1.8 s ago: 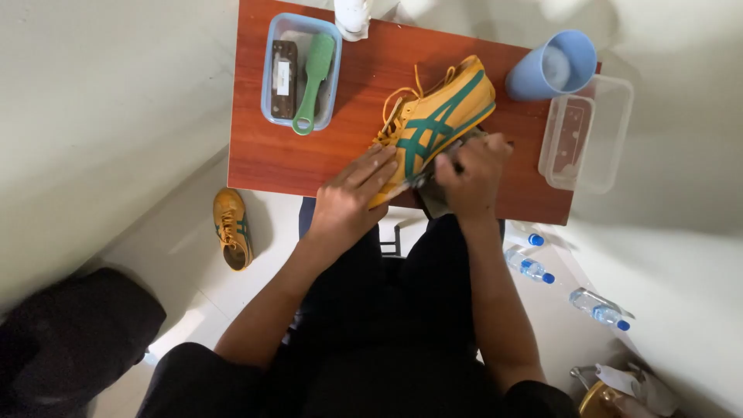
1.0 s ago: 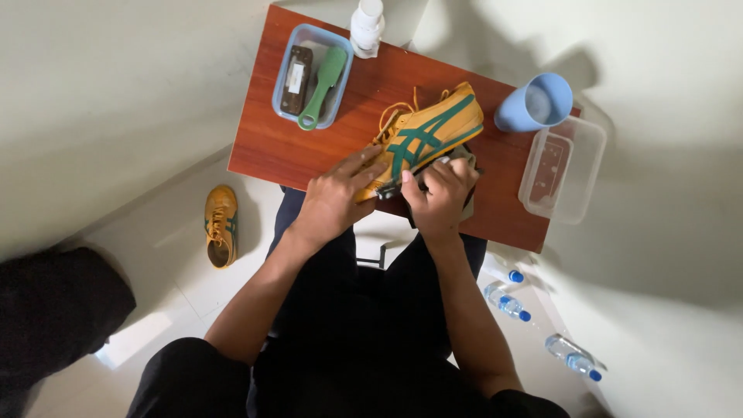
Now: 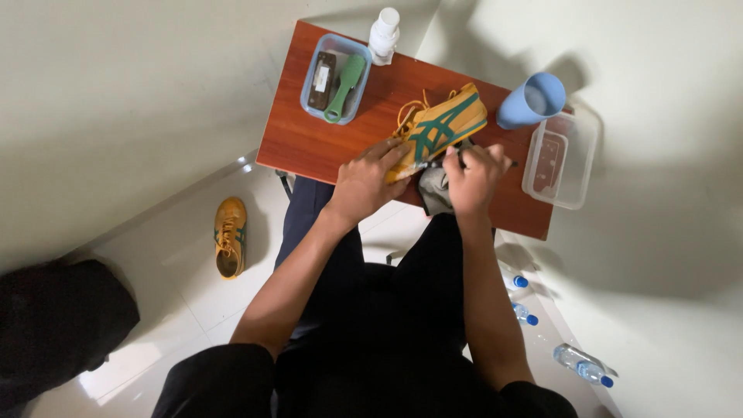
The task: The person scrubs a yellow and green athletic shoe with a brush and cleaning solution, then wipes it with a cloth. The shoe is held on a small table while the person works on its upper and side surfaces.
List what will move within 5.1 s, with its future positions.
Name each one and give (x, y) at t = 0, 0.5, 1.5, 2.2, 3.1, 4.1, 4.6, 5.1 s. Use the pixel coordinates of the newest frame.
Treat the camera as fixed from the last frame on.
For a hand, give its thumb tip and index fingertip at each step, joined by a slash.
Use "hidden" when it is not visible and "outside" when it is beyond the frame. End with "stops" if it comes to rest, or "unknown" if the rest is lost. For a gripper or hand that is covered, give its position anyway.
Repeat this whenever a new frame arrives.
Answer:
black toothbrush: (454, 163) (437, 167) (431, 170) (427, 176) (445, 167) (453, 164) (437, 169) (426, 174)
right hand: (451, 149)/(462, 170) (437, 154)/(448, 172) (429, 154)/(439, 177) (431, 158)/(440, 183) (443, 151)/(452, 174) (456, 146)/(462, 168) (441, 149)/(445, 172) (427, 154)/(435, 180)

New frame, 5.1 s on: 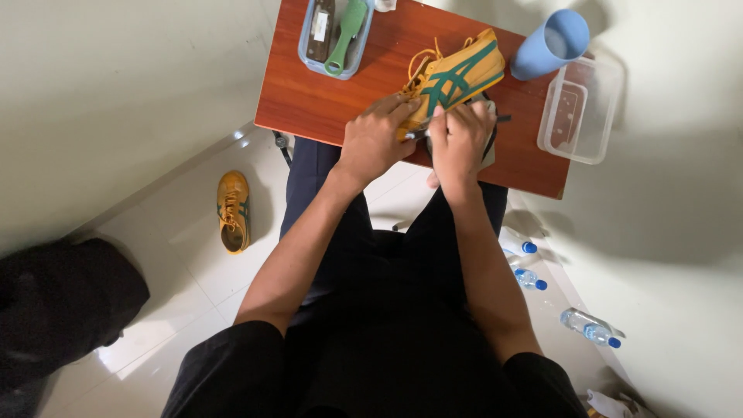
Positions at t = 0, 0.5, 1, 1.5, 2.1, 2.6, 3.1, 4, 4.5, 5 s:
black toothbrush: (435, 129) (445, 128) (462, 118) (465, 119) (462, 123) (461, 120) (464, 117) (451, 128) (446, 133) (443, 135)
right hand: (436, 106)/(444, 135) (446, 104)/(452, 132) (465, 101)/(468, 126) (468, 99)/(470, 125) (466, 101)/(468, 128) (465, 97)/(465, 125) (463, 94)/(465, 119) (453, 104)/(452, 131) (453, 108)/(450, 137) (451, 110)/(451, 140)

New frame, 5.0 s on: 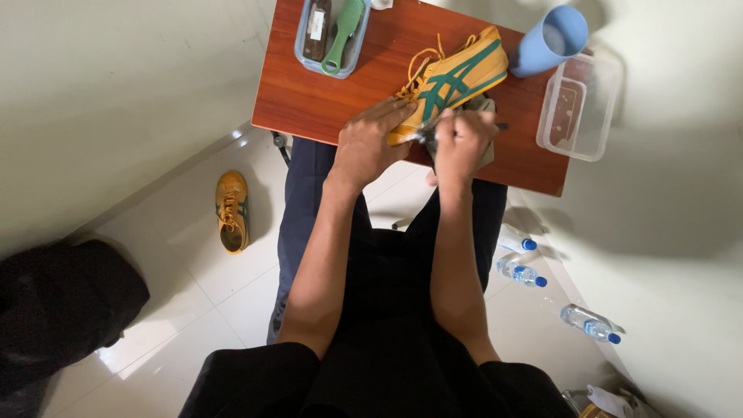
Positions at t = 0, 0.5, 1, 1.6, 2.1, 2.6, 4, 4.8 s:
black toothbrush: (441, 134) (436, 136) (425, 140) (418, 142) (445, 135) (433, 130) (605, 49) (595, 47)
left hand: (411, 144)/(416, 109) (409, 145)/(416, 109) (407, 148)/(415, 109) (407, 149)/(416, 110) (415, 143)/(417, 108) (410, 140)/(409, 99) (404, 128)/(406, 93) (407, 130)/(408, 91)
right hand: (449, 108)/(449, 139) (440, 109)/(441, 142) (434, 112)/(441, 141) (430, 110)/(437, 145) (452, 110)/(450, 143) (453, 111)/(440, 143) (582, 52)/(568, 30) (480, 108)/(499, 107)

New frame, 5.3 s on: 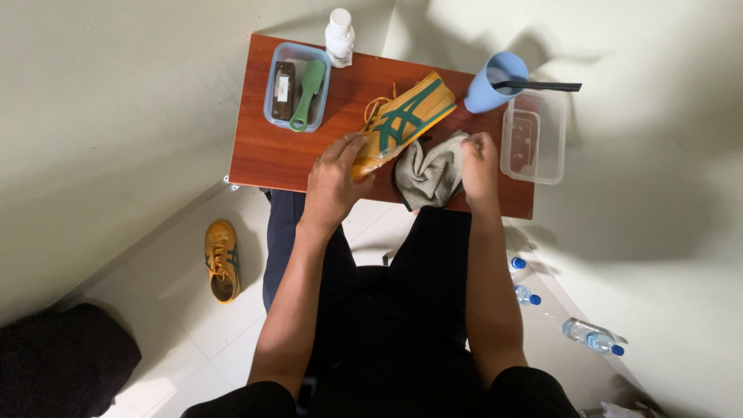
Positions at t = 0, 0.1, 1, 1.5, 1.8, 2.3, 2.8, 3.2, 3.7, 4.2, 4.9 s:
grey cloth with dark edging: (431, 170) (431, 168) (395, 179) (395, 183) (393, 186) (391, 187) (393, 183) (404, 182) (405, 186) (393, 200) (405, 181)
left hand: (372, 180)/(366, 140) (370, 180)/(365, 142) (376, 180)/(371, 149) (378, 182)/(373, 152) (378, 182)/(374, 152) (378, 181)/(372, 153) (379, 182)/(376, 153) (382, 181)/(376, 153) (381, 182)/(373, 154) (379, 180)/(370, 151) (374, 180)/(366, 147)
right hand: (468, 144)/(465, 144) (468, 145)/(466, 146) (416, 158)/(416, 139) (412, 167)/(413, 149) (410, 173)/(410, 155) (408, 179)/(398, 162) (404, 166)/(403, 148) (400, 174)/(391, 157) (390, 187)/(378, 173) (426, 187)/(413, 185) (412, 169)/(406, 142)

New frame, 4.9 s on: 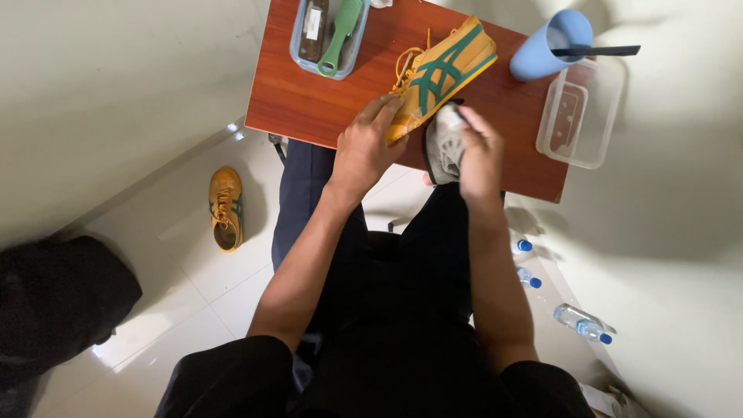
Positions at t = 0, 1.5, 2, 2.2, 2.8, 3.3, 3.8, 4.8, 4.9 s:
black toothbrush: (596, 51) (596, 51) (596, 51) (596, 51) (587, 49) (568, 52) (608, 52) (470, 124) (465, 126)
left hand: (405, 140)/(401, 102) (410, 145)/(413, 108) (409, 143)/(412, 107) (409, 142)/(410, 105) (409, 139)/(407, 105) (413, 139)/(412, 102) (413, 142)/(410, 106) (412, 147)/(408, 115) (412, 148)/(408, 116)
right hand: (452, 132)/(449, 101) (437, 104)/(441, 101) (443, 137)/(445, 134) (491, 112)/(494, 108) (600, 53)/(612, 23) (586, 76)/(579, 71) (609, 91)/(620, 79) (469, 118)/(490, 138) (464, 121)/(486, 140)

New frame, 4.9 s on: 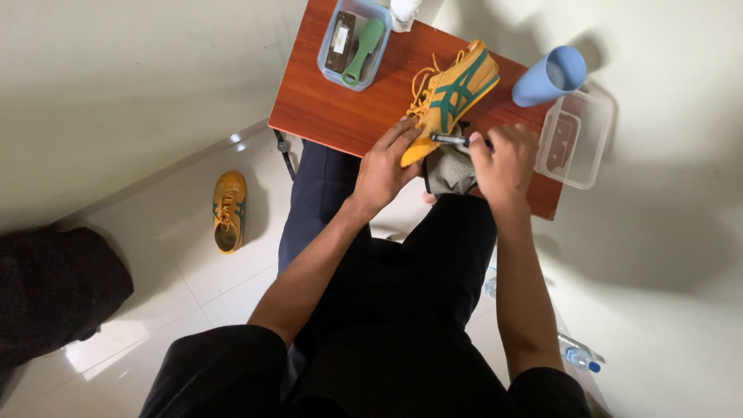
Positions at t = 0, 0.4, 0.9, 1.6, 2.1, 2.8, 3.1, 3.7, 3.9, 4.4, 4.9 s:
black toothbrush: (472, 142) (476, 146) (459, 159) (461, 155) (471, 155) (465, 165) (479, 158) (460, 167) (482, 160) (464, 167) (469, 166)
left hand: (424, 157)/(423, 127) (426, 159)/(426, 130) (428, 164)/(430, 133) (431, 162)/(428, 131) (436, 163)/(428, 132) (435, 163)/(427, 132) (439, 164)/(432, 135) (438, 169)/(431, 139) stops
right hand: (472, 137)/(491, 156) (463, 140)/(488, 155) (437, 150)/(467, 163) (444, 146)/(468, 160) (452, 141)/(475, 156) (446, 143)/(469, 161) (460, 137)/(482, 153) (439, 148)/(459, 164) (465, 139)/(484, 158) (446, 145)/(467, 167) (451, 144)/(469, 165)

